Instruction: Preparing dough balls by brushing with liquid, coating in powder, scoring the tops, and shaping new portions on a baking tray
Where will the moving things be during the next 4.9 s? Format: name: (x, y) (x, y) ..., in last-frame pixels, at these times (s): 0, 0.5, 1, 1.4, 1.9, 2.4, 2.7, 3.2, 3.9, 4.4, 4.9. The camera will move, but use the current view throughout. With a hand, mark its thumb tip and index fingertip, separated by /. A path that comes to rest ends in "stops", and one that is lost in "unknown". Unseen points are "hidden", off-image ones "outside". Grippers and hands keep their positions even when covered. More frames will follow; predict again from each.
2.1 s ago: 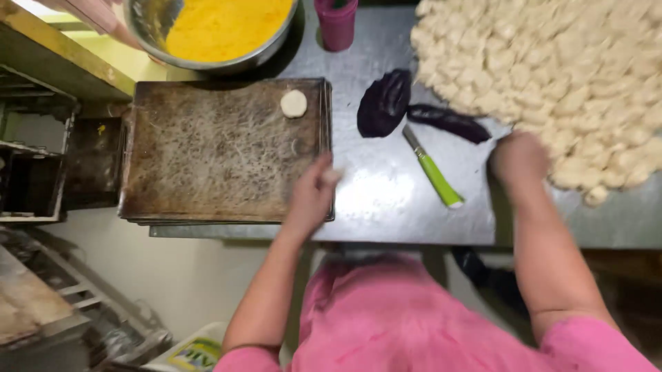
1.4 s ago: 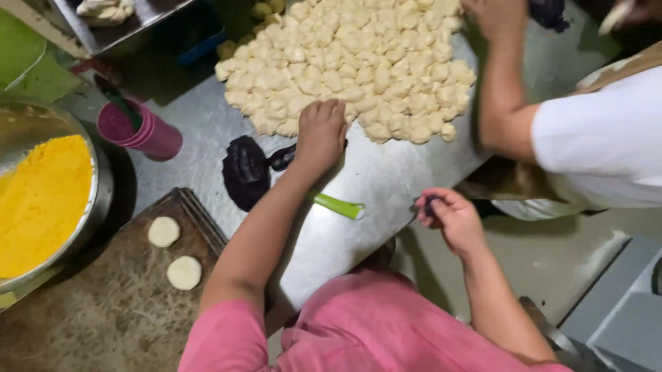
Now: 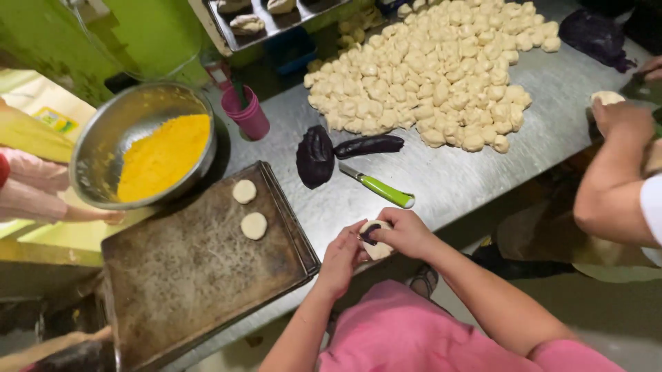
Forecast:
pale dough ball: (376, 241) (376, 249) (365, 237) (362, 227) (362, 235) (359, 232) (273, 248) (259, 261) stops
pale dough ball: hidden hidden hidden hidden hidden hidden hidden hidden (370, 64) (363, 228) (343, 243)
small purple filling piece: hidden hidden hidden hidden hidden hidden hidden (465, 202) (469, 224) (393, 209) (341, 244)
left hand: (357, 235)/(367, 224) (368, 258)/(366, 240) (358, 233)/(357, 236) (361, 231)/(357, 234) (361, 238)/(354, 230) (362, 236)/(352, 231) (290, 254)/(269, 244) (353, 196)/(335, 174) (366, 63)/(362, 58) (365, 236)/(368, 236) (343, 244)/(342, 234)
right hand: (371, 238)/(373, 231) (379, 258)/(368, 239) (362, 233)/(368, 229) (370, 233)/(371, 230) (368, 247)/(363, 225) (391, 150)/(392, 135) (401, 145)/(404, 140) (468, 197)/(457, 193) (469, 224)/(458, 217) (398, 211)/(381, 195) (361, 244)/(343, 234)

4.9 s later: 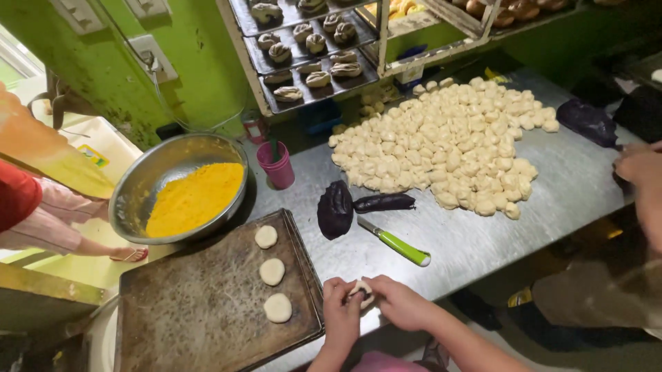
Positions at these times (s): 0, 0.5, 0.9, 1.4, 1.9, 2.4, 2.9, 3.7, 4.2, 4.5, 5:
pale dough ball: (361, 293) (381, 291) (375, 291) (375, 288) (376, 292) (330, 276) (229, 247) stops
small purple filling piece: hidden hidden hidden hidden hidden hidden (463, 238) (460, 244) (437, 252) (460, 274) (417, 206)
left hand: (361, 294)/(360, 284) (374, 289)/(373, 286) (368, 297)/(367, 296) (370, 295)/(367, 289) (364, 299)/(348, 288) (326, 273)/(315, 270) (316, 217)/(299, 201) (405, 176)/(404, 174) (427, 204)/(416, 185) (435, 174)/(428, 172) (335, 218)/(334, 214)
right hand: (378, 296)/(361, 285) (390, 300)/(375, 289) (373, 290)/(375, 291) (370, 275)/(378, 270) (392, 224)/(391, 217) (413, 201)/(417, 196) (468, 232)/(462, 227) (461, 246)/(453, 241) (440, 257)/(432, 252) (465, 279)/(458, 270) (415, 209)/(410, 201)

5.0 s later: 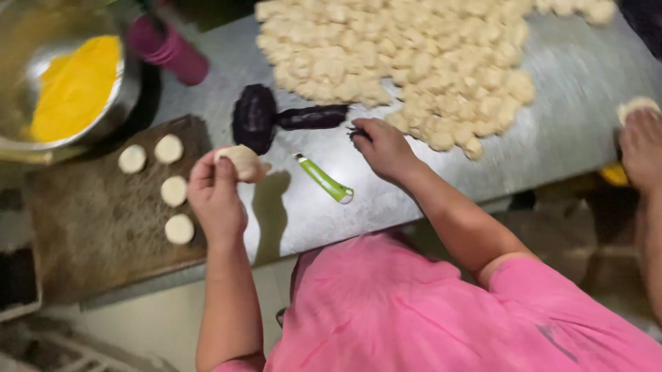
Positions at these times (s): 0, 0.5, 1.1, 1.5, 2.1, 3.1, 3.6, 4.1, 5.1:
pale dough ball: (237, 161) (239, 210) (282, 220) (279, 211) (300, 213) (303, 209) (306, 213) (250, 268) (139, 203)
pale dough ball: (259, 172) (275, 202) (277, 162) stops
purple filling log: (312, 117) (312, 117) (317, 122) (316, 113) (316, 113) (316, 113) (305, 127) (294, 141) (320, 144)
left hand: (220, 157)/(222, 148) (210, 217)/(211, 203) (283, 228)/(285, 216) (274, 219)/(277, 204) (296, 212)/(293, 212) (297, 212)/(299, 213) (304, 220)/(298, 216) (236, 268)/(231, 253) (333, 193)/(330, 153)
right hand: (356, 138)/(353, 124) (269, 207)/(269, 202) (344, 118)/(350, 103) (339, 150)/(338, 134) (325, 230)/(297, 199) (304, 217)/(309, 214) (316, 131)/(310, 115) (304, 148)/(295, 139) (345, 155)/(349, 140)

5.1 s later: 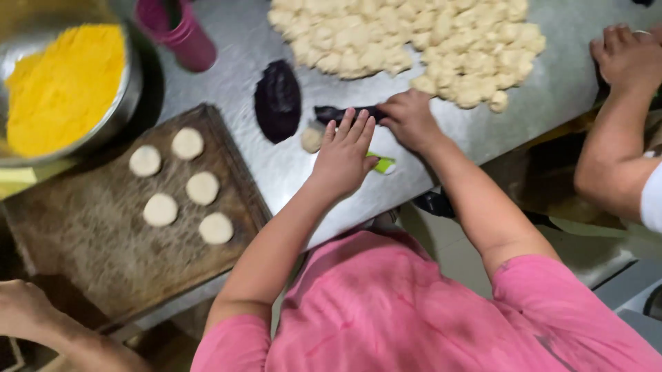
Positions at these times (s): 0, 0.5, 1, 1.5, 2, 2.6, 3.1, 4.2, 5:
pale dough ball: (311, 139) (302, 130) (291, 119) (347, 186) (360, 184) (365, 203) (328, 236) (343, 202) (342, 196)
purple filling log: (350, 115) (353, 100) stops
small purple filling piece: hidden (466, 108) (435, 119) (346, 189) (353, 192) (360, 196) (329, 226) hidden hidden
left hand: (375, 160)/(368, 119) (331, 99)/(323, 89) (295, 125)/(272, 121) (340, 204)/(339, 171) (354, 192)/(347, 179) (347, 205)/(343, 192) (327, 234)/(313, 216) (340, 210)/(332, 196) (336, 197)/(335, 201)
right hand: (376, 121)/(378, 107) (462, 111)/(461, 96) (432, 127)/(431, 110) (348, 190)/(346, 175) (355, 182)/(350, 164) (366, 203)/(355, 185) (334, 219)/(334, 228) (350, 211)/(341, 200) (339, 199)/(344, 196)

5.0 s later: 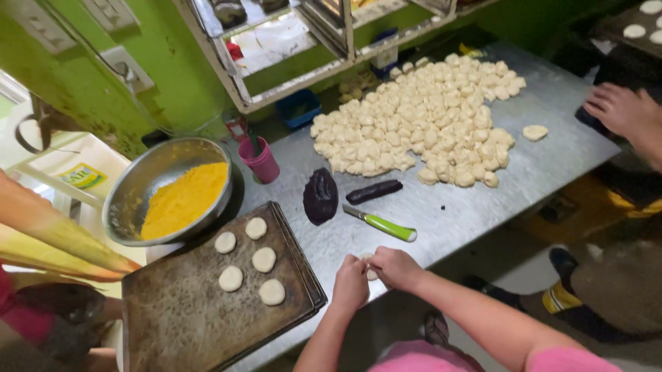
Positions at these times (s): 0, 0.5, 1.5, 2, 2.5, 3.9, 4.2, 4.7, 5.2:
pale dough ball: (370, 268) (362, 272) (229, 314) (237, 322) stops
pale dough ball: hidden hidden hidden hidden hidden (389, 257) (365, 269) (364, 273) (370, 276)
small purple filling piece: hidden hidden (435, 190) (437, 215) (480, 202) (386, 256) hidden hidden hidden
left hand: (366, 270)/(366, 274) (357, 275)/(355, 272) (254, 314)/(230, 308) (313, 271)/(288, 254) (453, 188)/(437, 174) (383, 267)/(381, 248) (360, 271)/(361, 262) (368, 277)/(364, 271) (360, 281)/(354, 275)
right hand: (368, 269)/(373, 268) (373, 290)/(362, 267) (432, 189)/(429, 185) (436, 212)/(435, 206) (476, 203)/(476, 192) (385, 256)/(386, 254) (373, 269)/(364, 266) (369, 273)/(367, 272) (379, 274)/(375, 261)

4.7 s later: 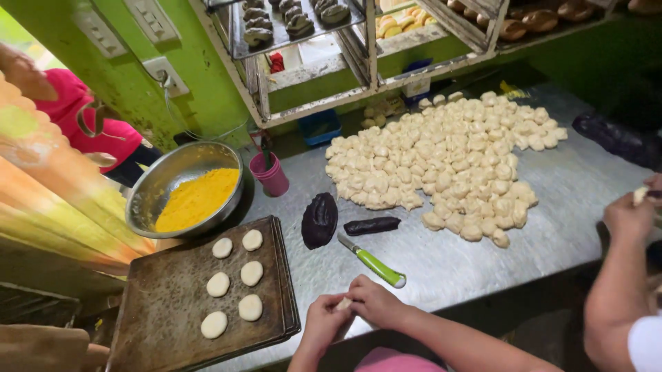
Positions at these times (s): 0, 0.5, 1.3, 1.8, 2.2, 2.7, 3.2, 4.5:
pale dough ball: (343, 304) (351, 307) (342, 301) (350, 301) (350, 301) (350, 303) (167, 340) (214, 314)
small purple filling piece: hidden hidden hidden hidden hidden (404, 212) (407, 266) (430, 241)
left hand: (348, 308)/(346, 300) (340, 310)/(336, 302) (343, 313)/(338, 294) (346, 306)/(334, 293) (342, 304)/(329, 291) (350, 300)/(341, 299) (209, 332)/(191, 327) (320, 242)/(308, 222)
right hand: (348, 305)/(347, 303) (359, 308)/(358, 293) (347, 328)/(344, 300) (391, 241)/(392, 221) (384, 228)/(384, 217) (401, 215)/(397, 209) (403, 263)/(399, 259) (429, 245)/(418, 239)

